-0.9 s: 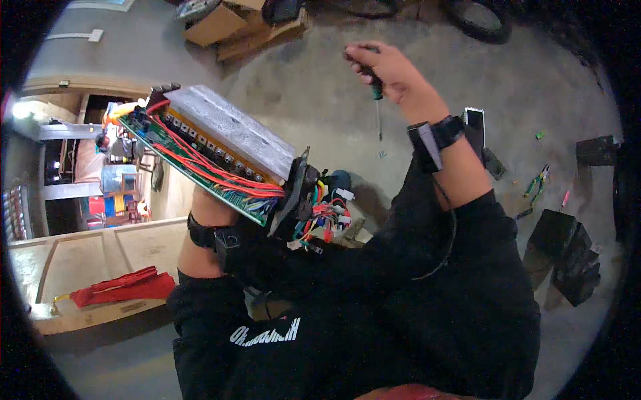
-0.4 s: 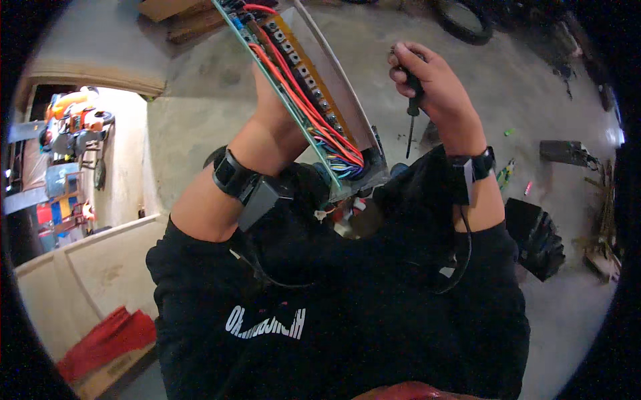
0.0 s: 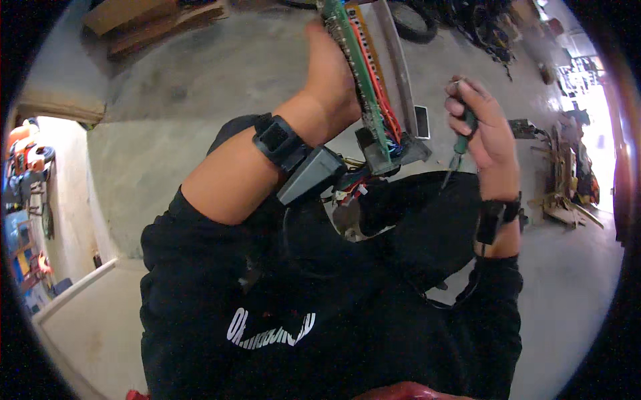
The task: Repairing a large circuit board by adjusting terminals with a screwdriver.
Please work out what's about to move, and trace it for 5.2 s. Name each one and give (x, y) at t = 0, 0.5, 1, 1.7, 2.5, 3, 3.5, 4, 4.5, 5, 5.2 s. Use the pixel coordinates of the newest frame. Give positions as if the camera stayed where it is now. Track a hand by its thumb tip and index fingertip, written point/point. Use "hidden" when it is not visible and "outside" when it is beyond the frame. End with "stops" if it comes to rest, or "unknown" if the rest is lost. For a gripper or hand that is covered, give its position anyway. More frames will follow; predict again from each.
green circuit board with metal heatsink and wires: (373, 80) (345, 104) (274, 96) (322, 94) (321, 96) (327, 98) (305, 100) (305, 97) (310, 96) (308, 97) (305, 97)
green-handled screwdriver: (462, 140) (452, 125) (401, 110) (384, 115) (368, 117) (433, 103) (504, 94) (439, 132) (427, 125) stops
left hand: (318, 13)/(374, 32) (293, 57)/(316, 72) (271, 63)/(295, 64) (276, 39)/(343, 58) (270, 42)/(330, 54) (279, 43)/(342, 58) (256, 47)/(319, 54) (267, 45)/(325, 53) (270, 39)/(328, 52) (267, 41)/(327, 51) (264, 41)/(324, 51)
right hand: (466, 81)/(454, 76) (450, 57)/(431, 54) (375, 56)/(363, 62) (360, 119)/(365, 103) (363, 118)/(360, 107) (371, 112)/(370, 105) (497, 93)/(547, 60) (440, 159)/(498, 166) (423, 149)/(468, 150) (419, 150)/(470, 155) (421, 151)/(475, 154)

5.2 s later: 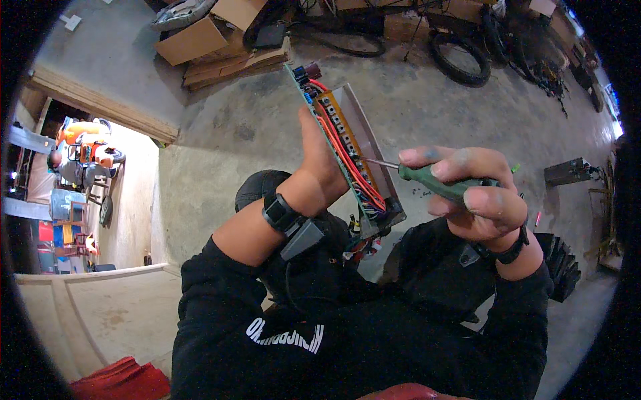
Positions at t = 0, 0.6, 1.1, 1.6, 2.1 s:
left hand: (306, 96)/(363, 104) (310, 103)/(367, 111) (309, 100)/(366, 111) (318, 100)/(370, 110) (333, 109)/(371, 122)
right hand: (433, 200)/(469, 199) (440, 201)/(487, 194) (450, 200)/(482, 205) (450, 224)/(456, 215) (436, 216)/(455, 224)

